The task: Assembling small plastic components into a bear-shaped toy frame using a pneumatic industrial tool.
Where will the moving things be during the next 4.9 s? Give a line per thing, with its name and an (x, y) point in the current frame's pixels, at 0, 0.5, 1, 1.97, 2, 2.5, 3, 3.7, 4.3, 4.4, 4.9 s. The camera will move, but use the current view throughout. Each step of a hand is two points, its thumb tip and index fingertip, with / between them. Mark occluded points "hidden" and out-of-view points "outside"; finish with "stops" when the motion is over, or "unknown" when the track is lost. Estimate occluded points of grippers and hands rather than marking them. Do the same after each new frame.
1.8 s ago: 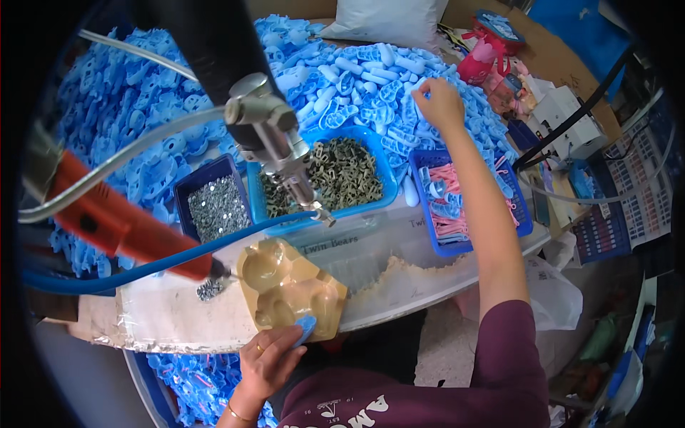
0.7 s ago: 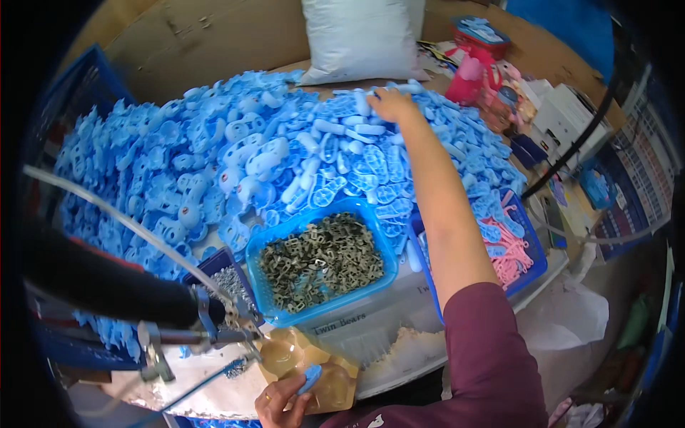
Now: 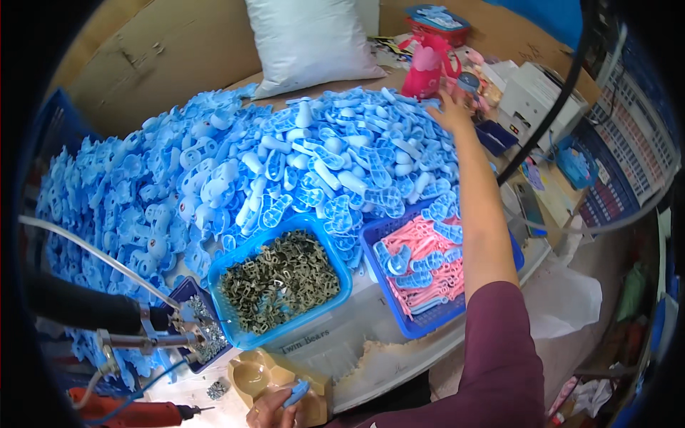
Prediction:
small blue plastic toy leg: (296, 393) (296, 391) (298, 396) (299, 400) (299, 401) (294, 412) (306, 397) (309, 403) stops
small blue plastic toy leg: hidden hidden hidden hidden hidden hidden (310, 364) (286, 401) stops
left hand: (292, 403)/(288, 392) (291, 401)/(286, 389) (291, 404)/(287, 393) (295, 411)/(289, 400) (294, 412)/(288, 401) (299, 419)/(291, 412) (326, 411)/(318, 400) (206, 398)/(201, 392) (211, 392)/(208, 386) stops
right hand: (425, 108)/(442, 92) (395, 125)/(397, 112) (365, 117)/(371, 80) (348, 137)/(348, 120) (347, 139)/(347, 121) (348, 139)/(360, 131) (310, 361)/(295, 349) (263, 368)/(258, 360) (310, 378)/(304, 374) stops

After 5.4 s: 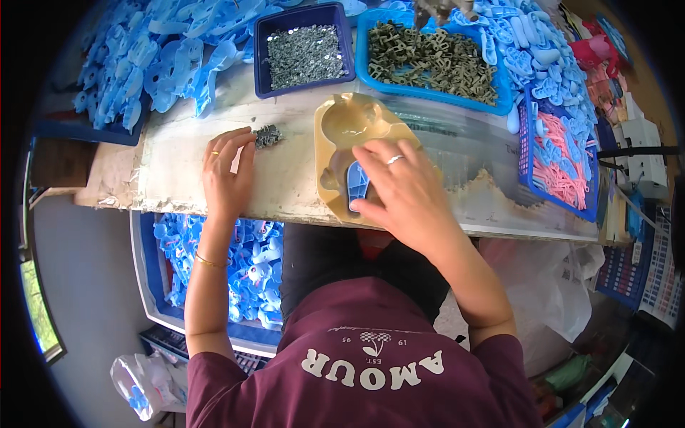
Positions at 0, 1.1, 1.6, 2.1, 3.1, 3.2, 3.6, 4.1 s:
small blue plastic toy leg: hidden hidden hidden (607, 83) (361, 197) stops
blue animal-shaped toy body shell: hidden hidden hidden hidden (140, 55) (141, 61) (276, 141) (372, 150)
left hand: (249, 145)/(251, 137) (237, 123)/(241, 117) (251, 131)/(255, 124) (258, 132)/(261, 125) (143, 81)/(134, 74) (134, 85)/(126, 80) (212, 168)/(219, 145) (341, 193)/(330, 122)
right hand: (360, 194)/(358, 156) (643, 240)/(644, 245) (562, 92)/(571, 88) (607, 80)/(607, 70) (380, 182)/(378, 172) (380, 178)/(378, 170) (362, 175)/(358, 132) (402, 196)/(394, 171)

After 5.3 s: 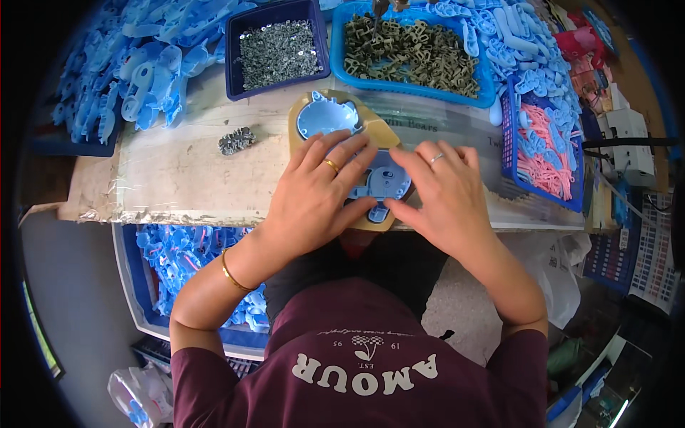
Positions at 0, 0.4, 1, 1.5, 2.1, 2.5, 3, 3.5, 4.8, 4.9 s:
pink plastic lever with ring end: hidden hidden hidden hidden hidden (476, 185) (398, 173) (376, 173) (358, 169) (356, 167)
small dark metal clip: hidden hidden hidden (467, 162) (375, 167) (377, 156) (378, 164) hidden hidden hidden
left hand: (366, 200)/(374, 148) (366, 202)/(371, 152) (372, 192)/(375, 136) (371, 157)/(379, 137) (368, 160)/(372, 155) (375, 141)/(376, 140) (373, 150)/(375, 159) (346, 145)/(347, 137) (329, 198)/(337, 172) (327, 198)/(337, 172)
right hand: (394, 202)/(396, 156) (406, 114)/(407, 94) (423, 67)/(422, 71) (473, 159)/(469, 161) (536, 167)/(537, 161) (477, 185)/(470, 170) (396, 182)/(407, 166) (373, 180)/(374, 167) (386, 175)/(390, 172) (384, 175)/(390, 171)

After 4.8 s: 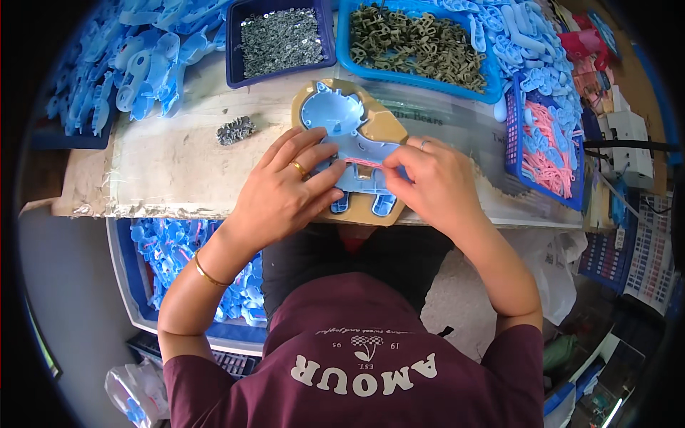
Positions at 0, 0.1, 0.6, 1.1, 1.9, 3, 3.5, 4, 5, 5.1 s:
orange electric screwdriver: hidden hidden outside outside (453, 12) (470, 61) (425, 22) (399, 15) (342, 7) (342, 7)
black and steel pneumatic tool: outside outside outside outside hidden hidden hidden outside (466, 13) (470, 20)
left hand: (332, 192)/(341, 165) (330, 192)/(340, 165) (241, 76)/(238, 74) (298, 53)/(287, 50) (377, 151)/(367, 137) (375, 192)/(376, 165) (348, 192)/(351, 166) (365, 208)/(366, 167) (354, 208)/(346, 185) (352, 191)/(337, 169)

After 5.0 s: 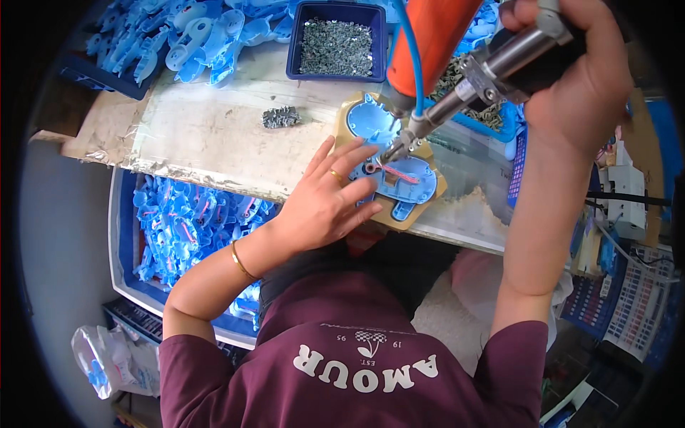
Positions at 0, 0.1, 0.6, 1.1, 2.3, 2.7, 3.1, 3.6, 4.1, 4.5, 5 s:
small blue plastic toy leg: (402, 210) (402, 210) (402, 210) (402, 210) (402, 210) (402, 210) (354, 254) hidden hidden hidden hidden
blue animal-shaped toy body shell: (387, 155) (387, 155) (387, 155) (387, 155) (387, 155) (387, 155) (342, 189) hidden hidden hidden hidden
pink plastic lever with ring end: (393, 172) (393, 172) (393, 172) (393, 172) (393, 172) (393, 172) (347, 205) hidden hidden hidden hidden
black and steel pneumatic tool: (505, 66) (508, 72) (507, 75) (496, 79) (513, 81) (538, 59) outside stops
small blue plastic toy leg: hidden hidden hidden hidden hidden hidden (545, 97) (509, 128) (379, 161) (364, 175) (407, 194)
small blue plastic toy leg: hidden hidden hidden hidden hidden hidden hidden hidden hidden (488, 71) (428, 149)
left hand: (375, 208)/(374, 185) (379, 191)/(371, 169) (391, 177)/(385, 160) (385, 177)/(375, 166) (315, 124)/(313, 117) (338, 163)/(349, 141) (289, 228)/(292, 214) (306, 235)/(321, 184) (363, 193)/(380, 176) (362, 210)/(376, 190) (391, 238)/(403, 215)

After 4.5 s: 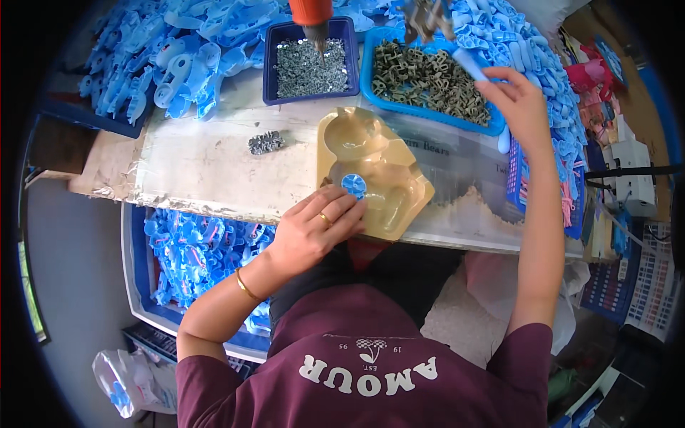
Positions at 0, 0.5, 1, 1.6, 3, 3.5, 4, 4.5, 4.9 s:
small blue plastic toy leg: (352, 189) (397, 203) (396, 209) stops
small blue plastic toy leg: (470, 65) (410, 157) (356, 198) (393, 201) hidden hidden hidden hidden hidden
small blue plastic toy leg: hidden hidden hidden hidden (535, 114) (511, 88) (352, 197) stops
blue animal-shaped toy body shell: hidden hidden hidden hidden hidden hidden hidden (208, 81) (213, 104)
left hand: (355, 224)/(365, 203) (387, 248)/(395, 225) (308, 233)/(315, 221) (307, 212)/(315, 206) (316, 210)/(325, 204) (327, 213)/(334, 204) (296, 185)/(297, 172) (205, 96)/(200, 89) (201, 153)/(201, 144)
right hand: (484, 86)/(486, 75) (425, 162)/(416, 134) (375, 199)/(353, 175) (408, 205)/(413, 189) (542, 112)/(540, 100) (498, 105)/(507, 90) (356, 234)/(355, 202) (356, 221)/(357, 206) (415, 172)/(415, 162)

